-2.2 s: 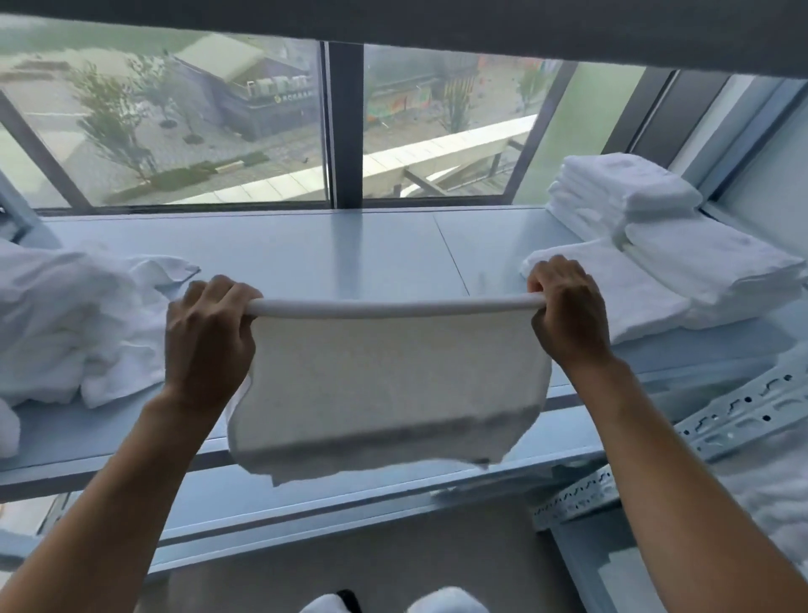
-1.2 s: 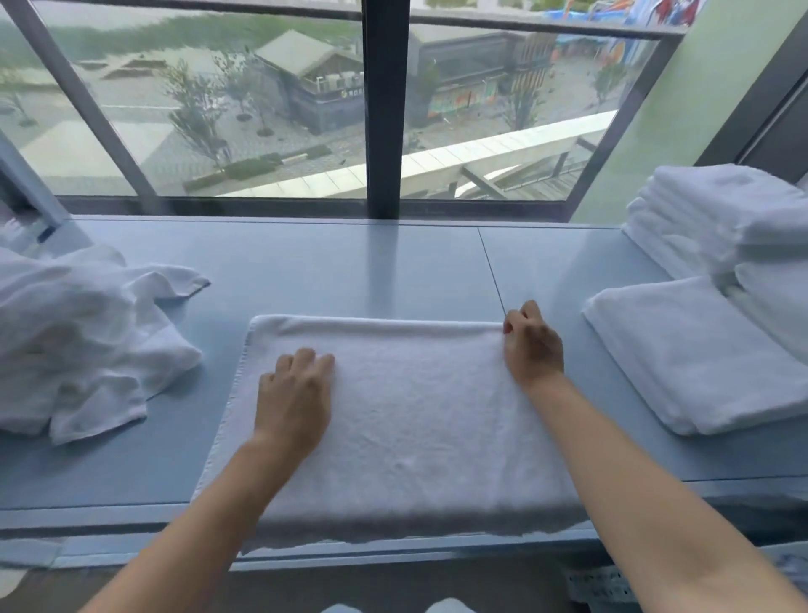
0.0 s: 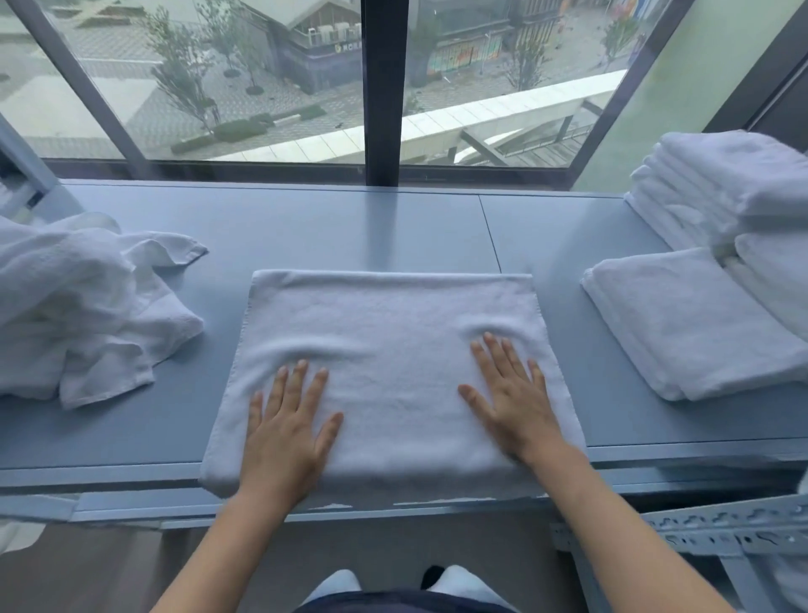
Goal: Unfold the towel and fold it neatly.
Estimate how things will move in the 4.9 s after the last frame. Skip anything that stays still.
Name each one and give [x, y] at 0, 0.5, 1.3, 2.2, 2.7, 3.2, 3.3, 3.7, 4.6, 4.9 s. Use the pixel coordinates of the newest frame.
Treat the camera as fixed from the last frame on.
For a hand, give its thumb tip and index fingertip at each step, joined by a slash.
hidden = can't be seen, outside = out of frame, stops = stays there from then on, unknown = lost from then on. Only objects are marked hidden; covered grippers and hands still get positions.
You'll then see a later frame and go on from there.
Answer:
white hand towel: [394, 389] [397, 341] [400, 322] [395, 318] [400, 304] [403, 299] [403, 297] [404, 307] [409, 370] [405, 366]
left hand: [333, 414]/[319, 369] [350, 318]/[335, 289] [361, 428]/[363, 379] [267, 425]/[307, 379] [245, 375]/[287, 329] [264, 416]/[298, 369] [259, 401]/[293, 359] [247, 435]/[279, 388] [333, 425]/[326, 387] [387, 365]/[387, 330]
right hand: [468, 385]/[479, 340] [470, 303]/[474, 277] [478, 421]/[475, 362] [550, 413]/[508, 366] [559, 371]/[520, 333] [556, 394]/[511, 350] [559, 378]/[519, 344] [568, 429]/[521, 375] [494, 407]/[496, 363] [433, 362]/[436, 320]

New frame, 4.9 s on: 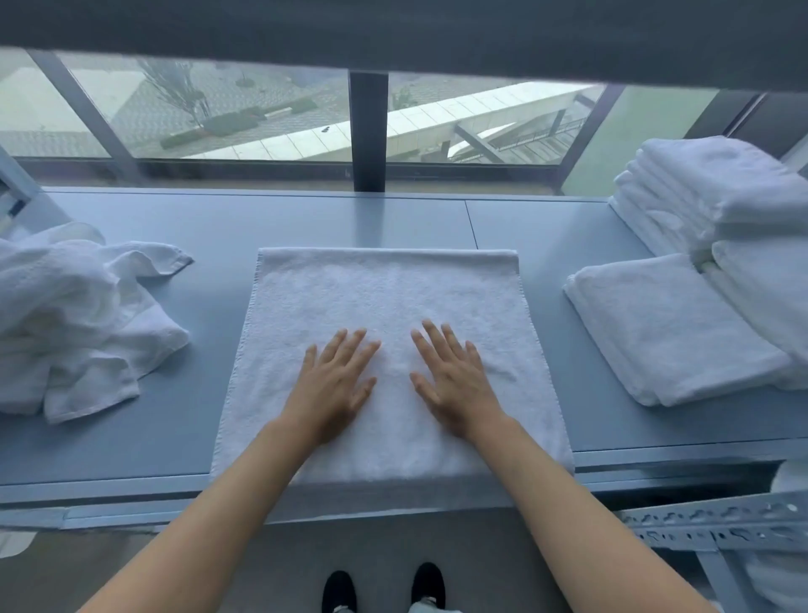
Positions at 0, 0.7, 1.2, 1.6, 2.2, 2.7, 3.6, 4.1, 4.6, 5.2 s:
white hand towel: [389, 377] [393, 401] [399, 406] [400, 413] [398, 416] [400, 426] outside outside [373, 546] [374, 418]
left hand: [370, 376]/[371, 340] [301, 427]/[296, 382] [301, 454]/[299, 410] [298, 470]/[298, 422] [306, 490]/[295, 431] [281, 493]/[296, 467] outside outside [202, 510]/[211, 499] [240, 352]/[271, 330]
right hand: [416, 372]/[420, 330] [490, 412]/[491, 368] [502, 431]/[498, 390] [503, 444]/[501, 398] [499, 479]/[503, 402] [567, 484]/[526, 440] outside outside [601, 544]/[561, 497] [518, 358]/[499, 347]

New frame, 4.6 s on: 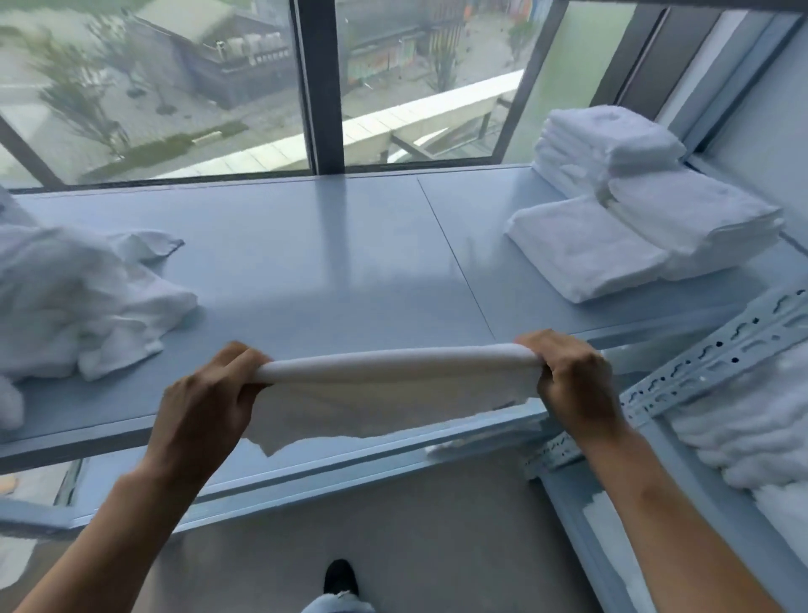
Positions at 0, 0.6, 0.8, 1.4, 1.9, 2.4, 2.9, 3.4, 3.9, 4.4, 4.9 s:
white hand towel: [394, 392] [373, 339] [372, 329] [375, 325] [372, 320] [364, 284] [369, 303] [375, 308] [377, 310] [373, 323] [384, 321]
left hand: [263, 379]/[266, 374] [251, 300]/[275, 279] [247, 289]/[266, 252] [342, 396]/[349, 348] [252, 403]/[290, 356] [228, 306]/[260, 263] [282, 367]/[284, 329] [322, 295]/[306, 271] [354, 289]/[351, 260] [363, 309]/[344, 283] [378, 333]/[338, 309]
right hand: [552, 369]/[521, 342] [478, 274]/[463, 272] [460, 268]/[450, 240] [423, 377]/[400, 332] [502, 346]/[464, 320] [493, 282]/[460, 254] [478, 339]/[448, 304] [433, 277]/[446, 254] [407, 277]/[429, 254] [393, 312]/[401, 277] [405, 305]/[410, 273]

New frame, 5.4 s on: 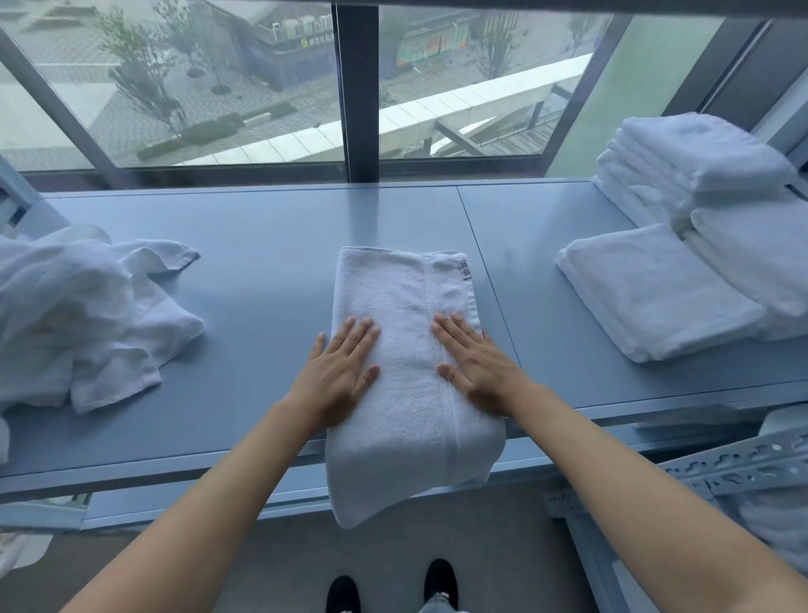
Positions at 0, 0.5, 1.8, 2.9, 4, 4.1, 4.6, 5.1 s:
white hand towel: [408, 377] [407, 392] [633, 571] [507, 479] [456, 369] [457, 369] [460, 380] [451, 341]
left hand: [376, 362]/[373, 323] [382, 454]/[371, 395] [556, 541]/[578, 539] [443, 459]/[456, 439] [415, 361]/[394, 331] [413, 359]/[397, 327] [401, 325]/[411, 308] [397, 303]/[376, 274]
right hand: [438, 362]/[436, 321] [446, 439]/[446, 381] outside/[725, 594] [579, 456]/[563, 438] [506, 355]/[520, 326] [507, 352]/[519, 323] [499, 333]/[506, 301] [496, 307]/[508, 285]

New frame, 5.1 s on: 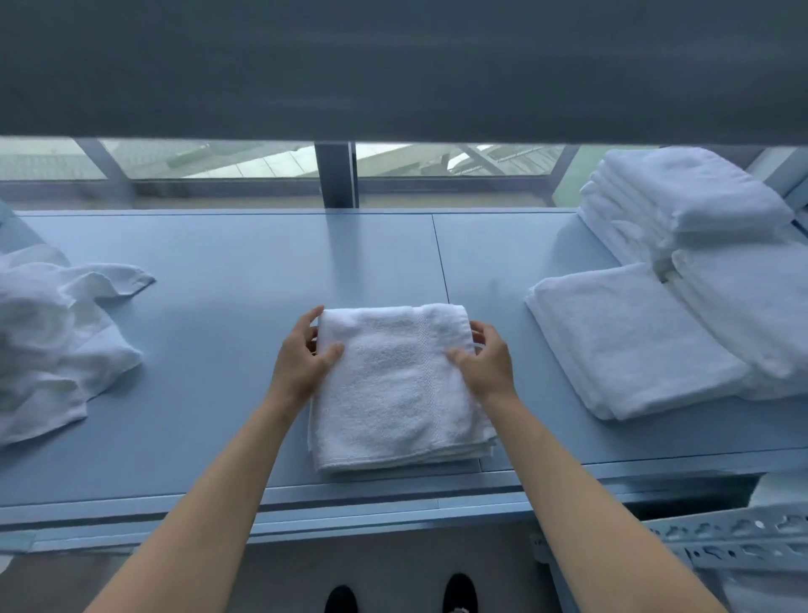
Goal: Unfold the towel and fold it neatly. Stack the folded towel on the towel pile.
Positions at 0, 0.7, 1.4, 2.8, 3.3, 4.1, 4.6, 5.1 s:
white hand towel: [396, 386] [396, 400] [397, 404] [687, 282] [751, 249] [773, 278] [766, 278] [765, 276]
left hand: [340, 344]/[322, 310] [375, 367]/[374, 338] [358, 387]/[343, 350] [723, 296]/[690, 243] outside/[786, 220] [715, 301]/[755, 262] [666, 336]/[659, 302] [655, 331]/[652, 299]
right hand: [447, 351]/[463, 327] [417, 365]/[416, 329] [427, 386]/[457, 347] outside outside [774, 289]/[804, 270] [757, 356]/outside [750, 351]/[803, 295]

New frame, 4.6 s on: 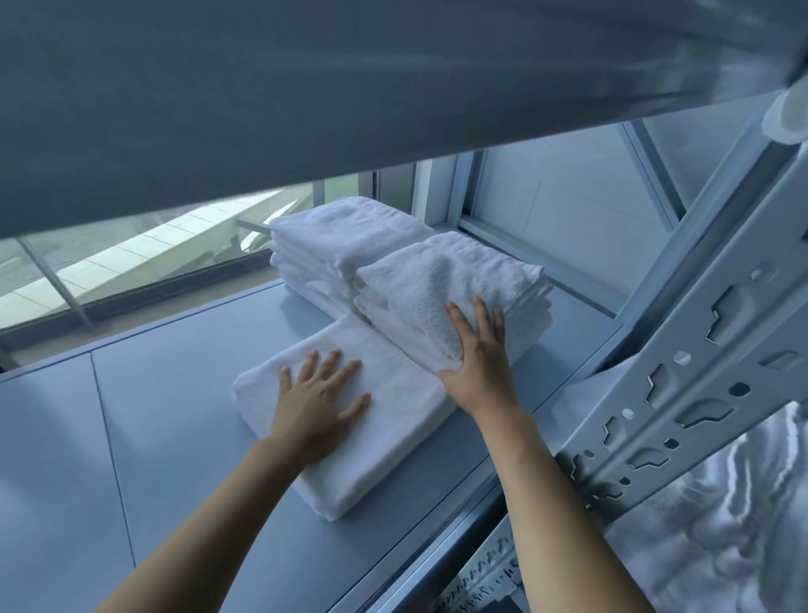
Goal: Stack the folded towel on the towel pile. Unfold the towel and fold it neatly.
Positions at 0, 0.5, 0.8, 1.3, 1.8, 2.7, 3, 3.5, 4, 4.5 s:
left hand: [367, 391]/[357, 355] [356, 391]/[350, 355] [346, 387]/[344, 363] [228, 419]/[209, 393] outside unknown
right hand: [446, 370]/[454, 304] [437, 369]/[444, 306] [420, 346]/[443, 303] [316, 341]/[322, 303] outside unknown

